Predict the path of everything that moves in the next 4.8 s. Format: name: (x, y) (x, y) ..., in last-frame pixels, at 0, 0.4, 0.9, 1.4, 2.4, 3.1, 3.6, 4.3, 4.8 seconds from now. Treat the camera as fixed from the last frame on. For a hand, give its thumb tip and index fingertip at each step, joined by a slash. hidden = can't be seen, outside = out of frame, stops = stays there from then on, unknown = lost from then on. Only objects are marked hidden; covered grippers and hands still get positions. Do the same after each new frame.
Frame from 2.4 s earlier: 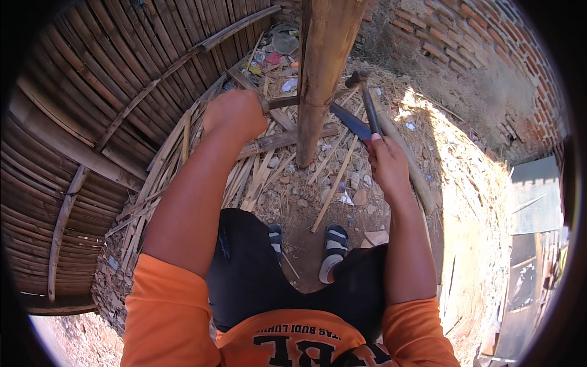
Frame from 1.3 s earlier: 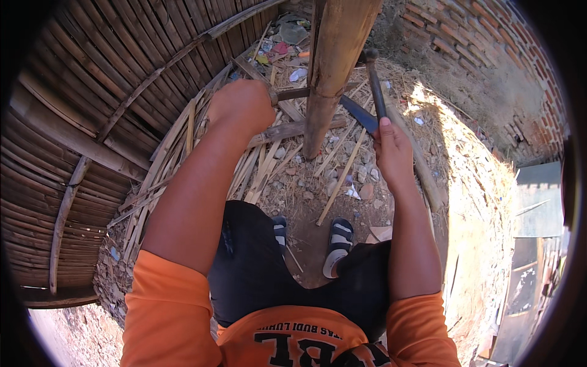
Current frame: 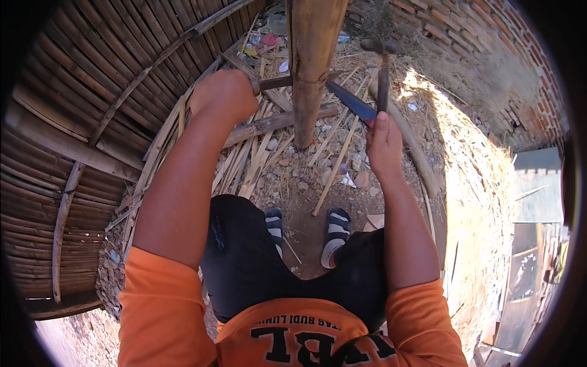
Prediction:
metal hammer with dark handle: (383, 84) (365, 90) (368, 84) (399, 79) (333, 90) (320, 94) (338, 77) (337, 70) (327, 89)
machete with wooden handle: (280, 82) (276, 82) (275, 85) (285, 76) (304, 79) (296, 75) (290, 78) (290, 77) (295, 78)
thick hollow bamboo pole: (310, 69) (305, 64) (303, 64) (313, 61) (340, 67) (332, 62) (322, 62) (322, 63) (328, 63)
left hand: (242, 103)/(237, 93) (237, 103)/(233, 93) (236, 102)/(232, 98) (251, 96)/(244, 89) (263, 97)/(251, 88) (257, 92)/(248, 86) (248, 97)/(242, 91) (251, 100)/(243, 91) (254, 98)/(246, 92)
right hand: (371, 116)/(365, 132) (364, 116)/(359, 130) (370, 111)/(362, 129) (387, 115)/(372, 131) (341, 125)/(340, 141) (338, 124)/(336, 141) (344, 118)/(339, 136) (344, 113)/(340, 134) (334, 126)/(335, 140)

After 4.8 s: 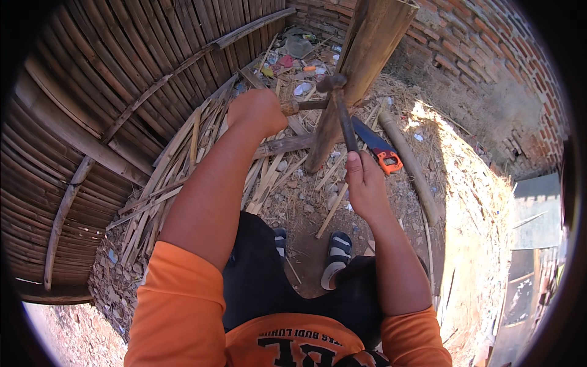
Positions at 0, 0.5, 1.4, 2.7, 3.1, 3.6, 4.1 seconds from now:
metal hammer with dark handle: (345, 119) (338, 118) (317, 136) (385, 103) (365, 120) (393, 107) (440, 91)
machete with wooden handle: (315, 106) (308, 107) (308, 106) (291, 100) (292, 103) (295, 107) (298, 110)
thick hollow bamboo pole: (347, 94) (345, 87) (330, 88) (315, 84) (315, 86) (319, 90) (324, 94)
left hand: (275, 121)/(267, 113) (271, 126)/(262, 114) (267, 126)/(255, 115) (256, 114)/(250, 104) (256, 117)/(252, 104) (256, 118)/(251, 108) (261, 122)/(256, 110)
right hand: (349, 156)/(348, 168) (348, 153)/(348, 164) (329, 163)/(334, 175) (387, 134)/(380, 151) (370, 139)/(367, 155) (391, 137)/(382, 149) (412, 102)/(423, 87)

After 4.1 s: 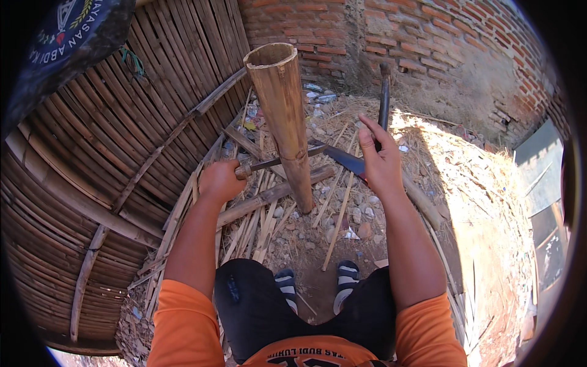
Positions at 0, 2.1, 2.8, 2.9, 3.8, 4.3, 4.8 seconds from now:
metal hammer with dark handle: (384, 108) (359, 74) (335, 164) (363, 137) (346, 153) (345, 150) (352, 149)
machete with wooden handle: (272, 162) (282, 172) (274, 165) (272, 167) (272, 165) stops
thick hollow bamboo pole: (292, 142) (302, 149) (289, 150) (289, 150) (290, 146) stops
left hand: (243, 181)/(237, 171) (262, 190)/(246, 182) (252, 181)/(235, 178) (251, 180)/(235, 177) (250, 177)/(237, 175) stops
right hand: (358, 131)/(370, 110) (326, 102)/(344, 83) (346, 175)/(350, 187) (360, 167)/(357, 179) (347, 174)/(350, 186) (347, 173)/(349, 187) (350, 173)/(351, 183)

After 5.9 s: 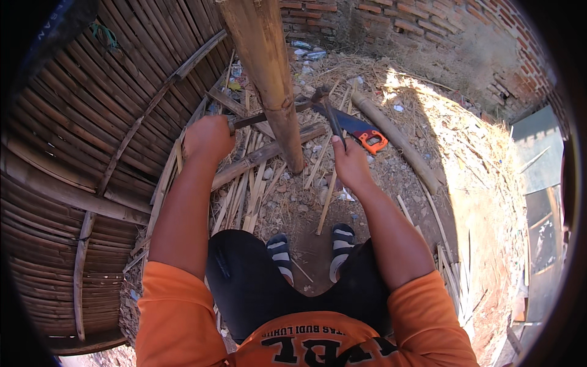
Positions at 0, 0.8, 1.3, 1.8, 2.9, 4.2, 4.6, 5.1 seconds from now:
metal hammer with dark handle: (332, 117) (352, 104) (386, 113) (307, 111) (317, 105) (305, 118) (320, 102) (304, 138)
machete with wooden handle: (258, 118) (271, 114) (282, 103) (281, 110) (277, 116) (278, 118) (277, 118) (282, 125)
thick hollow bamboo pole: (277, 96) (293, 91) (307, 87) (309, 88) (302, 96) (306, 92) (304, 92) (315, 94)
left hand: (229, 137)/(221, 130) (245, 134)/(231, 128) (263, 124)/(237, 118) (259, 132)/(240, 124) (258, 139)/(240, 135) (250, 143)/(243, 138) (251, 142)/(242, 140) (258, 152)/(251, 147)
right hand: (337, 131)/(341, 146) (351, 130)/(349, 146) (392, 146)/(377, 153) (321, 137)/(321, 146) (318, 142)/(319, 156) (318, 145)/(323, 156) (319, 143)/(324, 151) (318, 157)/(326, 164)

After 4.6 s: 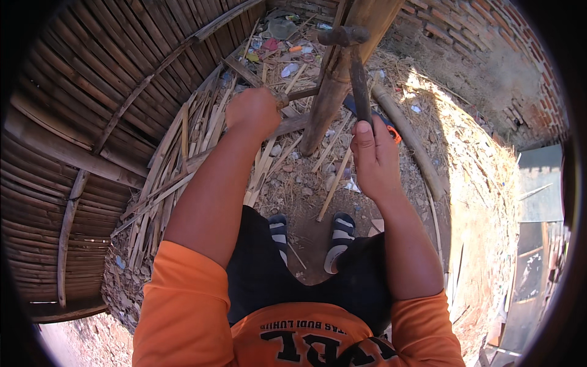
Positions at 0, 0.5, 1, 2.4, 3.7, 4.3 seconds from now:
metal hammer with dark handle: (360, 84) (334, 119) (422, 67) (404, 81) (379, 96) (390, 93)
left hand: (273, 113)/(263, 110) (277, 125)/(270, 120) (275, 114)/(261, 111) (272, 118)/(266, 111) (273, 114)/(269, 106) (272, 111)/(268, 105)
right hand: (353, 126)/(353, 136) (346, 141)/(350, 151) (421, 100)/(410, 112) (397, 109)/(391, 125) (386, 114)/(382, 132) (386, 115)/(381, 132)

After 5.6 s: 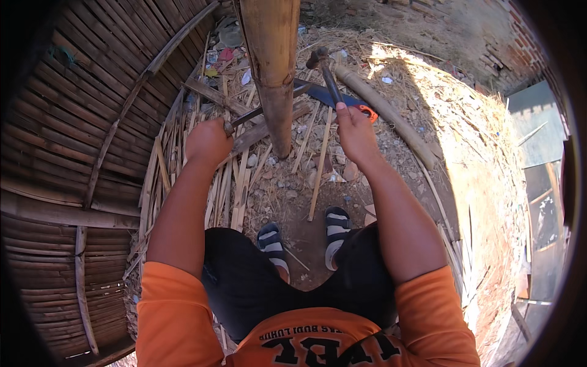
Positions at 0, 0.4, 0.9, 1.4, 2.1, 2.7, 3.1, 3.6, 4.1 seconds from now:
metal hammer with dark handle: (330, 84) (342, 75) (337, 87) (330, 99) (329, 100) (348, 69) (357, 71) (329, 102) (332, 89)
thick hollow bamboo pole: (274, 75) (284, 74) (281, 74) (285, 76) (290, 74) stops
left hand: (227, 138)/(221, 132) (233, 137)/(228, 131) (231, 137)/(227, 131) (231, 137)/(226, 132) (228, 132)/(229, 127) (231, 129)/(229, 124) stops
right hand: (341, 103)/(341, 121) (348, 105)/(350, 123) (345, 114)/(348, 129) (339, 114)/(344, 129) (341, 115)/(343, 130) (348, 100)/(345, 120) (352, 105)/(348, 121) (341, 114)/(341, 130) (338, 110)/(340, 128)

